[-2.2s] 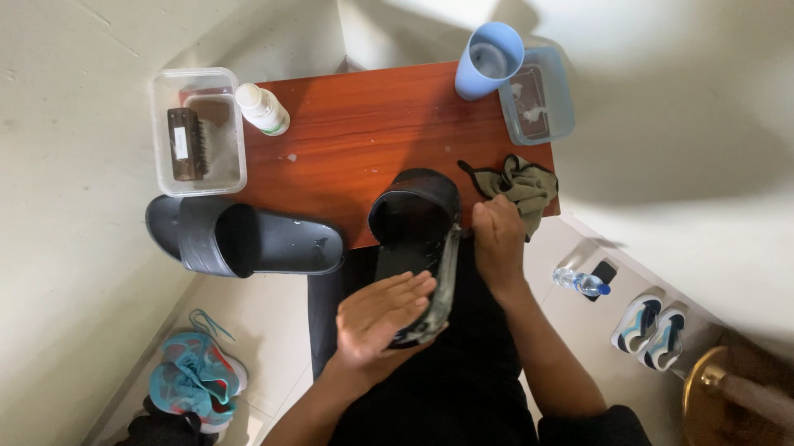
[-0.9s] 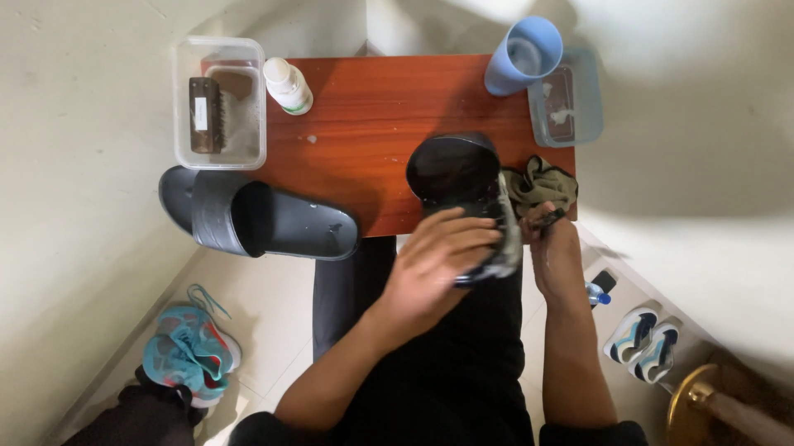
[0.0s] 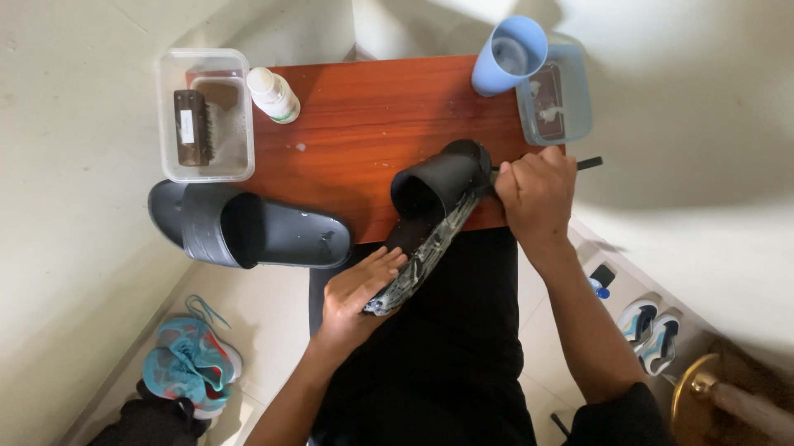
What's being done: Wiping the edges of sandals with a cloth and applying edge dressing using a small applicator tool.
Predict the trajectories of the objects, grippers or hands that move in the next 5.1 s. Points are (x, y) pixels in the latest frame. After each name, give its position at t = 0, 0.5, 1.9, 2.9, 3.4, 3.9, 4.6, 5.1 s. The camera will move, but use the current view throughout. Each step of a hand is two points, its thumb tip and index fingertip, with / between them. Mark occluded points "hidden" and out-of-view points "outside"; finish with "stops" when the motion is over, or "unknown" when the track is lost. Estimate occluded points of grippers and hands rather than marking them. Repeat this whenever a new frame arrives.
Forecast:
black slide sandal: (432, 225) (430, 210) (432, 182) stops
thin black applicator brush: (543, 170) (543, 161) (500, 154) (513, 143) (522, 138) (524, 139) (452, 201) (488, 174)
left hand: (414, 287)/(407, 269) (403, 275)/(396, 254) (406, 246)/(398, 222) (404, 248)/(396, 221) (405, 249)/(397, 216) stops
right hand: (504, 162)/(519, 193) (499, 152)/(509, 177) (446, 162)/(469, 177) (457, 155)/(473, 173) (466, 139)/(489, 158) (479, 141)/(493, 162) (414, 208)/(435, 221) (437, 177)/(455, 195)

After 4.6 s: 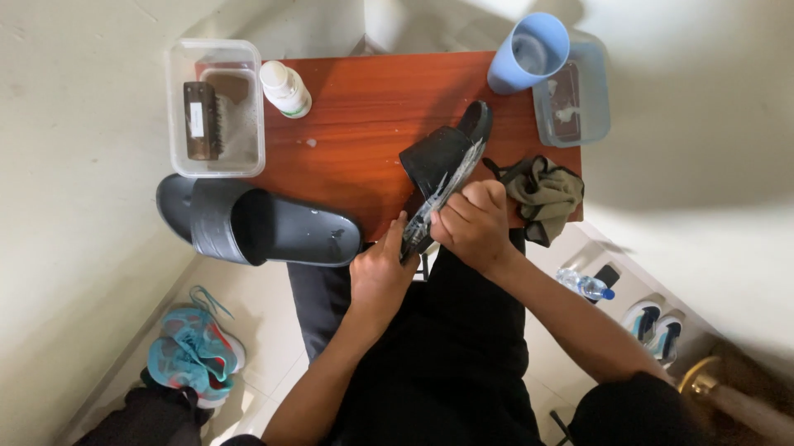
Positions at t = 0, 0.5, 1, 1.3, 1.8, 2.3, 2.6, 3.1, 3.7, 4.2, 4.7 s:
thin black applicator brush: (469, 206) (507, 180) (545, 140) (529, 159) (524, 168) (480, 213) (520, 185) (525, 182) (479, 209) stops
right hand: (430, 210)/(450, 225) (455, 180)/(471, 199) (498, 136)/(514, 161) (482, 156)/(495, 179) (478, 168)/(493, 188) (437, 212)/(458, 223) (477, 178)/(492, 195) (482, 178)/(496, 195) (430, 211)/(445, 227) stops

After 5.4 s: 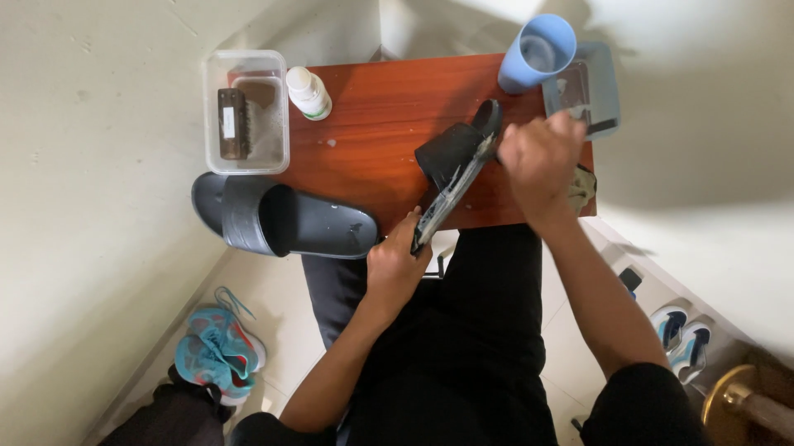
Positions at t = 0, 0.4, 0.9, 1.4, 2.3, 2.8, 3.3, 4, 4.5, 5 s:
thin black applicator brush: (553, 139) (521, 156) (509, 185) (496, 190) (509, 170) (495, 189) (482, 205) (499, 188) (507, 182) (466, 222)
right hand: (515, 128)/(525, 152) (479, 157)/(495, 177) (461, 182)/(479, 203) (447, 191)/(465, 205) (452, 168)/(472, 190) (442, 190)/(456, 209) (432, 214)/(453, 227) (450, 191)/(466, 208) (458, 182)/(475, 200) (418, 239)/(439, 243)

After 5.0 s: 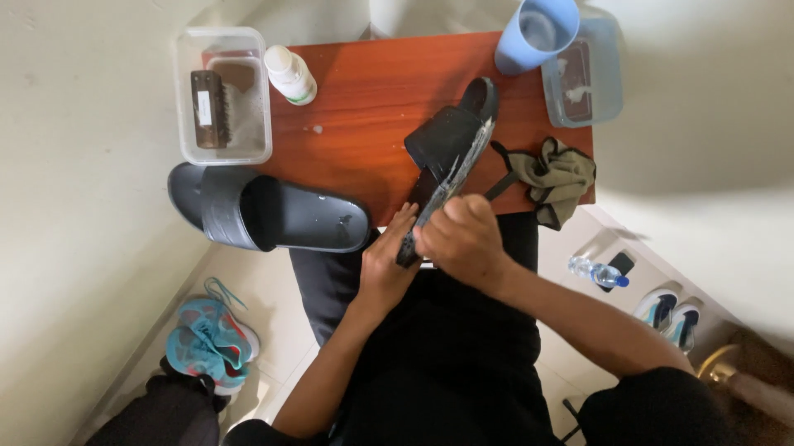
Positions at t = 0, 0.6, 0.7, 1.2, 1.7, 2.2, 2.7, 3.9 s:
thin black applicator brush: (464, 214) (495, 181) (464, 208) (475, 198) (508, 182) (512, 184) (493, 202) (492, 196)
right hand: (413, 232)/(435, 237) (434, 187)/(453, 200) (417, 214)/(430, 230) (418, 206)/(437, 221) (445, 186)/(465, 205) (461, 183)/(479, 202) (440, 207)/(461, 222) (439, 201)/(459, 217)

